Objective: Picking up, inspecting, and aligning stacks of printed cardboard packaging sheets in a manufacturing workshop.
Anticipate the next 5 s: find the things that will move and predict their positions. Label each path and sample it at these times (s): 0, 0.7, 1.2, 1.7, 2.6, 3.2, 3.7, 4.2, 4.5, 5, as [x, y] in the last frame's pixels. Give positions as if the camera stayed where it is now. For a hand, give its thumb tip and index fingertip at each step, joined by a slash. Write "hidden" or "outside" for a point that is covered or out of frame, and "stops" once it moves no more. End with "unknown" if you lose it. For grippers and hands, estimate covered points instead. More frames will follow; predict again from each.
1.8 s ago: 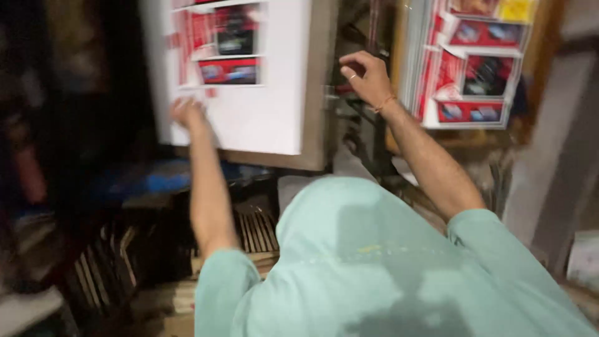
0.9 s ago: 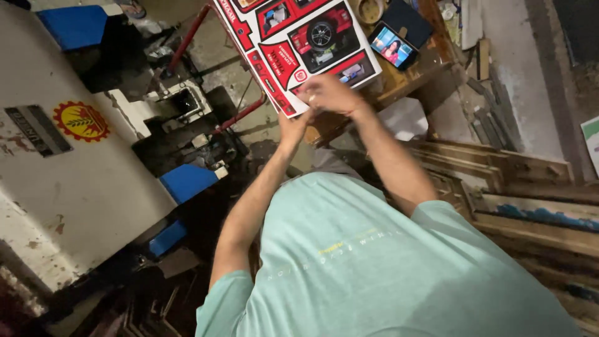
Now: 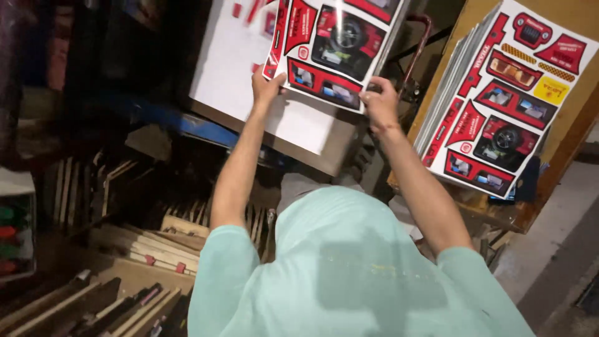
red car-print sheet: [344, 19] outside hidden hidden hidden hidden hidden hidden hidden hidden
red car-print sheet: [510, 101] [510, 101] [523, 104] [519, 100] outside outside hidden hidden hidden hidden
red car-print sheet: hidden hidden hidden hidden [467, 62] [467, 62] [580, 108] outside outside [333, 10]
left hand: [286, 73]/[284, 64] [236, 61]/[227, 57] [389, 135]/[388, 124] [489, 156]/[482, 143] [267, 52]/[261, 47] [241, 52]/[227, 48] [383, 131]/[382, 121] [487, 161]/[482, 148] [496, 143]/[502, 121] [286, 68]/[279, 66]
right hand: [362, 93]/[368, 78] [396, 88]/[401, 82] [449, 156]/[455, 159] [518, 174]/[525, 168] [339, 67]/[347, 54] [394, 82]/[398, 74] [448, 151]/[457, 158] [512, 179]/[528, 172] [504, 171]/[501, 153] [366, 80]/[374, 67]

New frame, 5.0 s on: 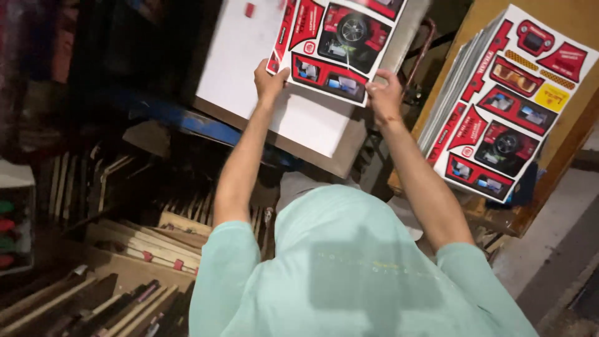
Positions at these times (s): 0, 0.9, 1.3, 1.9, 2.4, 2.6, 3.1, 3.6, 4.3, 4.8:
red car-print sheet: [344, 14] [284, 6] [284, 6] [284, 6] [284, 6] hidden hidden hidden hidden hidden
red car-print sheet: [513, 108] [523, 121] [530, 120] [540, 124] [372, 23] outside [276, 16] stops
red car-print sheet: hidden hidden hidden [508, 108] [508, 108] [508, 108] [508, 108] [560, 129] [568, 127] [369, 26]
left hand: [287, 68]/[280, 65] [278, 103]/[269, 91] [429, 173]/[432, 159] [503, 181]/[514, 137] [311, 78]/[305, 61] [285, 58]/[278, 53] [241, 63]/[230, 59] [388, 138]/[386, 126] [505, 168]/[502, 150] [311, 81]/[307, 72]
right hand: [368, 84]/[376, 71] [443, 163]/[458, 171] [459, 167]/[464, 170] [510, 185]/[510, 171] [390, 99]/[398, 79] [359, 73]/[368, 63] [380, 85]/[381, 74] [454, 167]/[465, 173] [515, 187]/[517, 181] [396, 105]/[397, 81]

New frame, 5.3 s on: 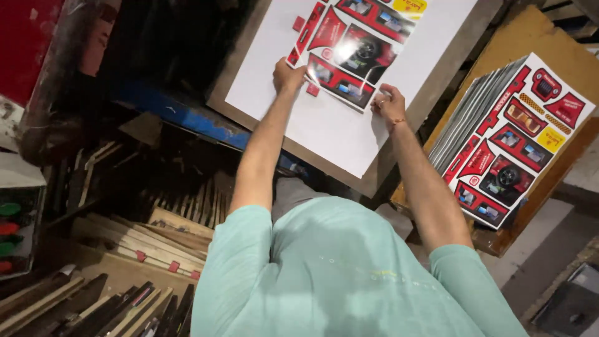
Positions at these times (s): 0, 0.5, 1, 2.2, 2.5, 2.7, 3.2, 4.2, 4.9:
red car-print sheet: [363, 28] [301, 36] hidden hidden hidden hidden hidden hidden hidden
red car-print sheet: [515, 142] [535, 153] [547, 153] [348, 34] [351, 34] [344, 36] hidden hidden hidden
red car-print sheet: hidden hidden hidden [508, 142] [508, 142] [508, 142] [551, 167] [476, 119] [352, 29]
left hand: [305, 69]/[296, 67] [318, 135]/[310, 120] [470, 221]/[476, 202] [296, 77]/[290, 75] [293, 70]/[285, 68] [281, 73]/[273, 68] [392, 154]/[388, 145] [441, 162]/[446, 136] [299, 66]/[288, 65]
right hand: [380, 100]/[383, 86] [461, 181]/[472, 186] [487, 196]/[490, 199] [361, 107]/[372, 91] [369, 106]/[373, 89] [406, 124]/[405, 112] [455, 199]/[470, 203] [468, 185]/[464, 163] [372, 93]/[375, 79]

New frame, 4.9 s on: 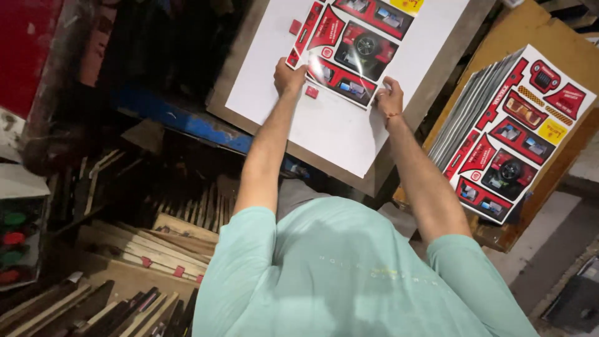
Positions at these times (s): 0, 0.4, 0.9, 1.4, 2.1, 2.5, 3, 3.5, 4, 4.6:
red car-print sheet: [360, 28] [297, 31] [297, 31] [297, 31] [297, 31] [297, 31] [375, 8] hidden hidden hidden
red car-print sheet: [517, 139] [517, 139] [543, 161] [539, 168] [401, 65] [372, 41] [536, 125] [531, 137] [552, 148] [378, 43]
left hand: [307, 66]/[296, 65] [267, 75]/[255, 69] [436, 185]/[435, 178] [506, 210]/[505, 197] [334, 107]/[331, 97] [318, 76]/[304, 66] [383, 23]/[391, 3] [471, 37]/[481, 18] [432, 160]/[430, 158] [305, 84]/[300, 78]
right hand: [380, 93]/[384, 78] [439, 126]/[441, 122] [470, 200]/[476, 205] [524, 225]/[540, 222] [413, 143]/[421, 126] [395, 105]/[402, 93] [574, 205]/[594, 195] [495, 201]/[505, 192] [493, 199]/[498, 190] [380, 118]/[386, 98]

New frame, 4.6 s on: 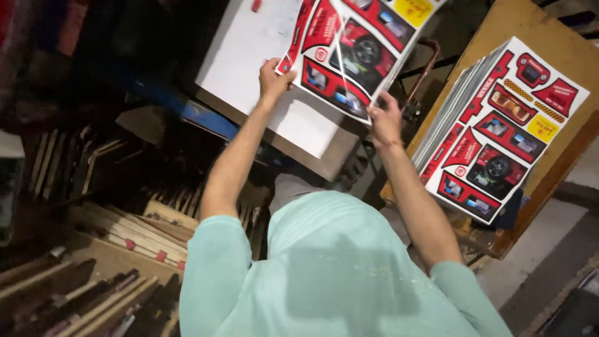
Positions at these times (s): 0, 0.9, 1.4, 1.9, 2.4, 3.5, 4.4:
red car-print sheet: [363, 28] [321, 13] [321, 13] [321, 13] [321, 13] hidden hidden
red car-print sheet: [505, 133] [532, 146] [561, 164] [554, 164] [393, 56] [498, 148] [511, 126]
left hand: [297, 73]/[293, 68] [277, 95]/[269, 80] [448, 206]/[450, 190] [498, 191]/[495, 179] [322, 95]/[319, 85] [409, 172]/[401, 152] [452, 163]/[454, 151]
right hand: [369, 110]/[376, 91] [441, 176]/[454, 182] [466, 189]/[469, 193] [505, 208]/[512, 199] [407, 129]/[415, 110] [474, 206]/[481, 196] [470, 198]/[472, 178]

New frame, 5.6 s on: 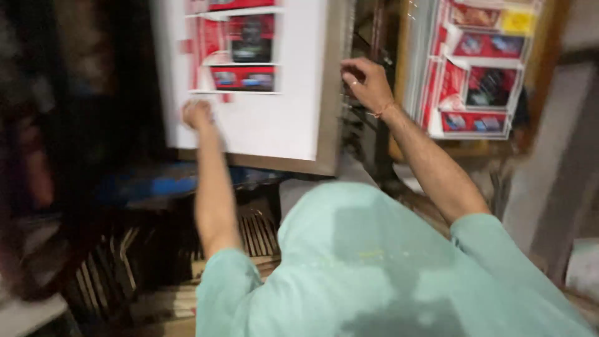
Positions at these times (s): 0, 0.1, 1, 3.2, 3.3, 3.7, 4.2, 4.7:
red car-print sheet: [485, 51] [485, 51] [460, 64] [463, 64] [459, 63] [439, 50] [377, 50] [255, 1]
left hand: [202, 98]/[198, 101] [197, 111]/[182, 109] [450, 134]/[442, 126] unknown
right hand: [349, 79]/[347, 64] [389, 85]/[392, 78] [471, 128]/[471, 119] [478, 139]/[491, 128] [472, 139]/[484, 129] [460, 134]/[469, 122] [412, 111]/[411, 94] [298, 51]/[304, 32]

